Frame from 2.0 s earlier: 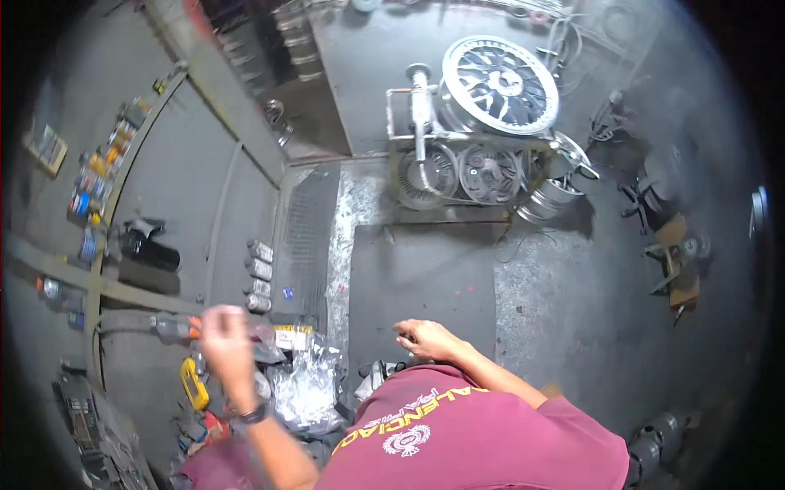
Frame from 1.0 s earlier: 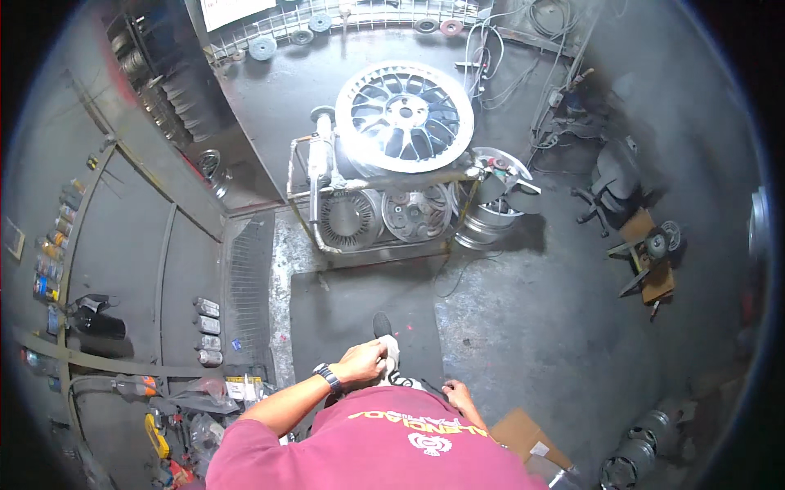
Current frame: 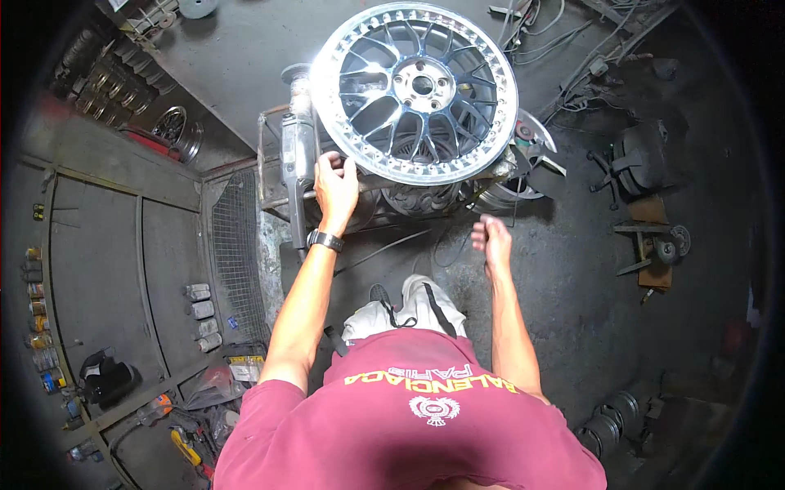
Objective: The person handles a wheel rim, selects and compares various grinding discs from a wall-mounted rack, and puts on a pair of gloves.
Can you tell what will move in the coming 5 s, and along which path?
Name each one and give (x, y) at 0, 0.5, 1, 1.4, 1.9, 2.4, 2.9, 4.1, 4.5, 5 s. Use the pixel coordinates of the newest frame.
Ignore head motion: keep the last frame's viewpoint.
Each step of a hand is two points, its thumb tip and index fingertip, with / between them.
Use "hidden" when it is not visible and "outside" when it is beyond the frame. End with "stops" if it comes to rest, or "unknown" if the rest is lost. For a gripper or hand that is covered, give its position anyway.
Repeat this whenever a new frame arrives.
large grey straight grinder: (297, 145) (297, 145) (297, 145) (297, 145) (297, 145) (300, 150) (298, 146) (403, 250) (456, 250) (465, 243)
left hand: (351, 160)/(337, 155) (347, 168)/(348, 171) (357, 174)/(348, 179) (351, 205)/(344, 206) (304, 196)/(306, 212) (273, 157)/(273, 171) (295, 102)/(282, 109) (404, 219)/(406, 196) (466, 218)/(459, 206) (472, 212)/(466, 209)
right hand: (489, 220)/(481, 218) (475, 182)/(467, 184) (447, 204)/(440, 202) (414, 240)/(409, 238) (332, 234)/(342, 229) (302, 235)/(323, 228) (299, 229)/(316, 224) (414, 337)/(416, 324) (452, 341)/(448, 333) (469, 352)/(466, 347)

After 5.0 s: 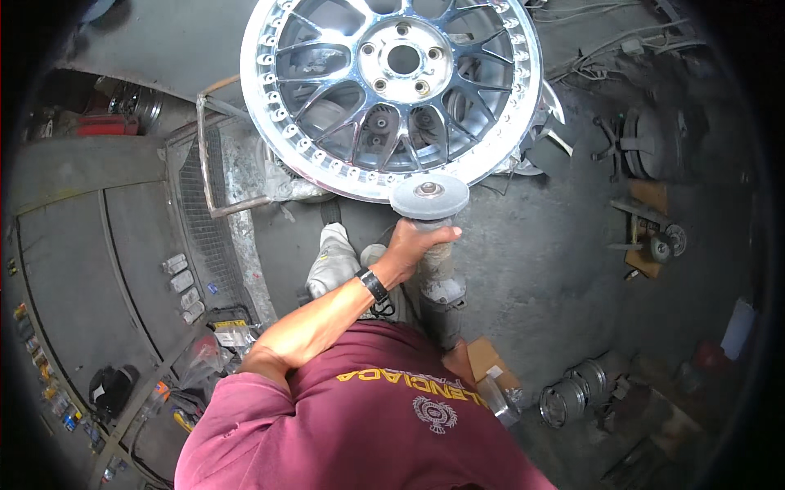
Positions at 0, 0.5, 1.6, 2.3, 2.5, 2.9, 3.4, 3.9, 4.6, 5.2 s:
large grey straight grinder: (440, 287) (438, 287) (283, 229) (275, 149) (276, 145) (277, 140) (258, 131) (244, 138) (233, 139) (233, 139)
left hand: (456, 233)/(450, 221) (457, 233)/(452, 220) (206, 177)/(206, 172) (255, 80)/(248, 82) (257, 81)/(241, 84) (229, 114)/(225, 106) (208, 243)/(200, 241) (251, 321)/(251, 323) (219, 261)/(223, 263) (215, 218)/(222, 218)
right hand: (441, 349)/(438, 342) (437, 348)/(437, 338) (364, 291)/(362, 265) (283, 239)/(299, 217) (280, 231)/(300, 210) (284, 221)/(304, 201) (264, 229)/(272, 210) (265, 228)/(278, 211) unknown

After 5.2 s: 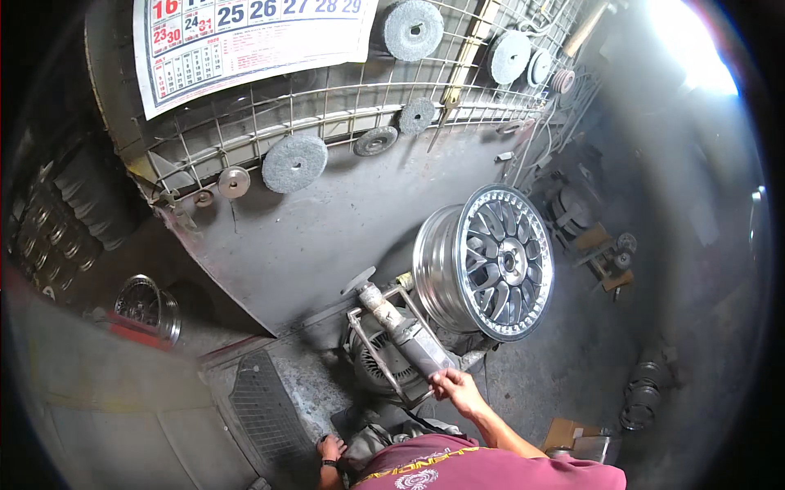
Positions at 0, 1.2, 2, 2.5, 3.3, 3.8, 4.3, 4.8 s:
thick grey abrasive disc: (294, 163) (293, 165) (470, 331) (543, 327) (541, 319) (540, 327) (540, 319) (540, 318)
left hand: (324, 431)/(330, 430) (281, 183)/(282, 187) (408, 330)/(431, 323) (442, 366)/(448, 350) (428, 373)/(426, 358) (479, 365)/(479, 351) (469, 378)/(468, 364) (453, 383)/(450, 370)
right hand: (436, 376)/(431, 380) (459, 385)/(451, 386) (485, 346)/(463, 344) (551, 327)/(551, 326) (551, 316)/(552, 314) (550, 327)/(549, 324) (548, 316)/(551, 310) (549, 315)/(553, 307)

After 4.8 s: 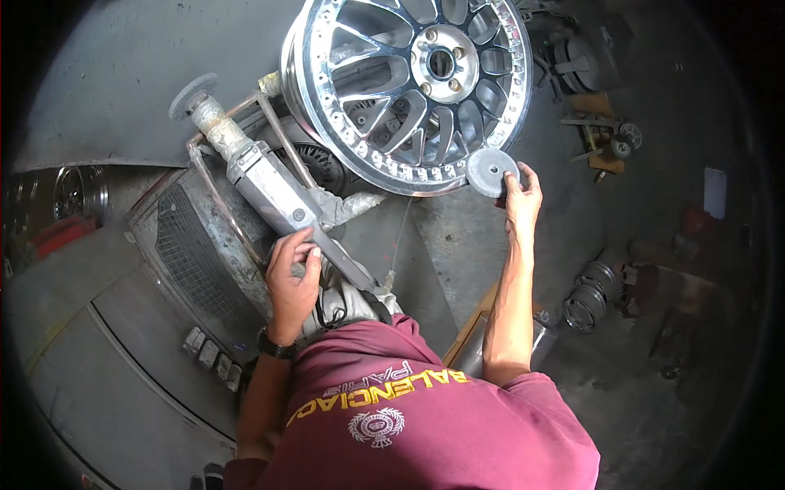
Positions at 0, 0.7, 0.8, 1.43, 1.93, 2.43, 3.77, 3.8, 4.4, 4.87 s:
thick grey abrasive disc: (492, 171) (492, 175) (492, 174) (411, 227) (57, 126) hidden hidden hidden hidden hidden
left hand: (314, 251)/(310, 231) (314, 245)/(311, 223) (314, 245)/(311, 224) (346, 250)/(340, 217) (81, 146)/(80, 139) unknown
right hand: (507, 173)/(517, 164) (507, 178)/(518, 168) (506, 177)/(517, 168) (439, 220)/(446, 182) (369, 204)/(368, 178) (323, 230)/(329, 208) (324, 150)/(334, 129) (357, 109)/(370, 89) unknown

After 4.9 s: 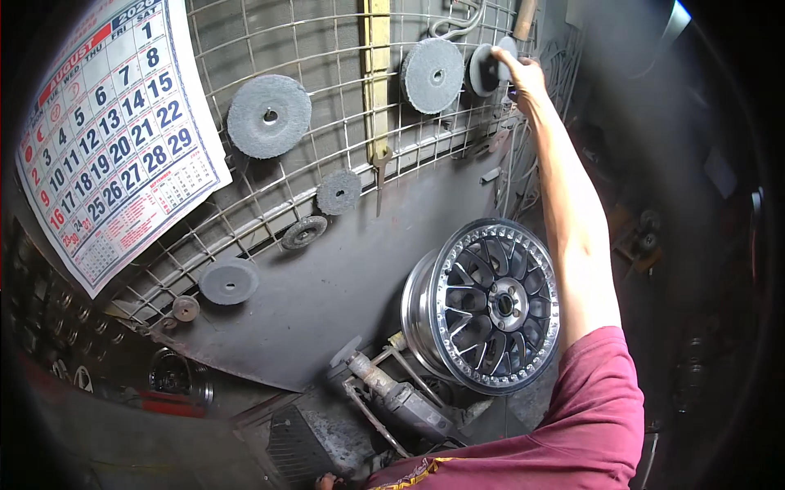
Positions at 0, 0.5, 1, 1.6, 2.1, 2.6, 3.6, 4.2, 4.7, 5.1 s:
small grey abrasive disc: (505, 59) (458, 89) (435, 74) (434, 81) stops
thin grey abrasive disc: (485, 70) (485, 70) (485, 70) (479, 71) (498, 68) (465, 296) (489, 393) (524, 397) (556, 358) (553, 354)
left hand: (314, 460)/(323, 462) (331, 467)/(330, 468) (326, 468)/(328, 470) (323, 461)/(325, 460) (313, 465)/(314, 461) (354, 372)/(344, 351) (451, 394)/(464, 390) (484, 411)/(486, 396) (448, 409)/(450, 399) (436, 404)/(437, 394)
right hand: (491, 52)/(516, 61) (443, 101)/(486, 85) (415, 86)/(464, 64) (489, 87)/(483, 91) (511, 93)/(506, 95) (496, 305)/(502, 298) (512, 399)/(519, 386) (546, 399)/(547, 399) (571, 354)/(572, 359) (568, 346)/(574, 348)

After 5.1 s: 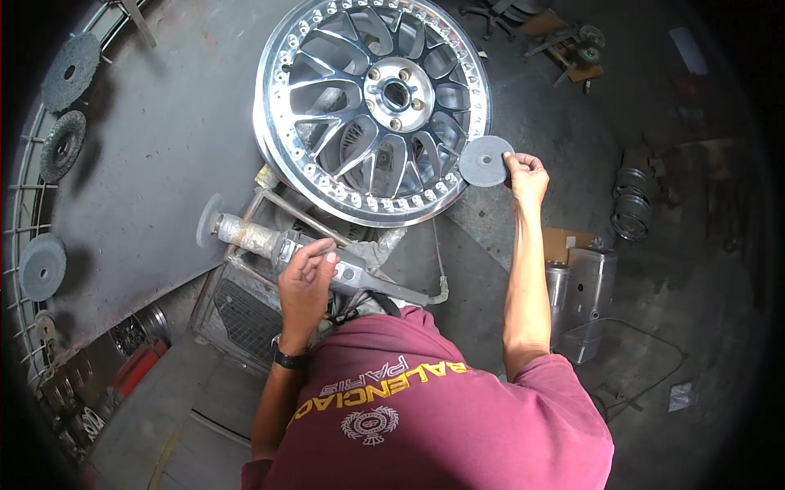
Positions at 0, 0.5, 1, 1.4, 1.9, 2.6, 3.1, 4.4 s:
thin grey abrasive disc: (486, 160) (489, 160) (484, 160) (482, 156) (484, 155) (502, 215) (494, 221) (436, 218)
left hand: (331, 258)/(330, 242) (325, 255)/(324, 240) (325, 258)/(323, 243) (327, 259)/(323, 245) (325, 261)/(320, 249) (356, 219)/(353, 199) (371, 229)/(355, 202) (344, 264)/(342, 253)
right hand: (506, 153)/(513, 156) (501, 158)/(513, 154) (498, 158)/(510, 153) (496, 153)/(507, 148) (501, 150)/(510, 146) (526, 222)/(528, 218) (519, 228)/(521, 223) (441, 248)/(437, 233)

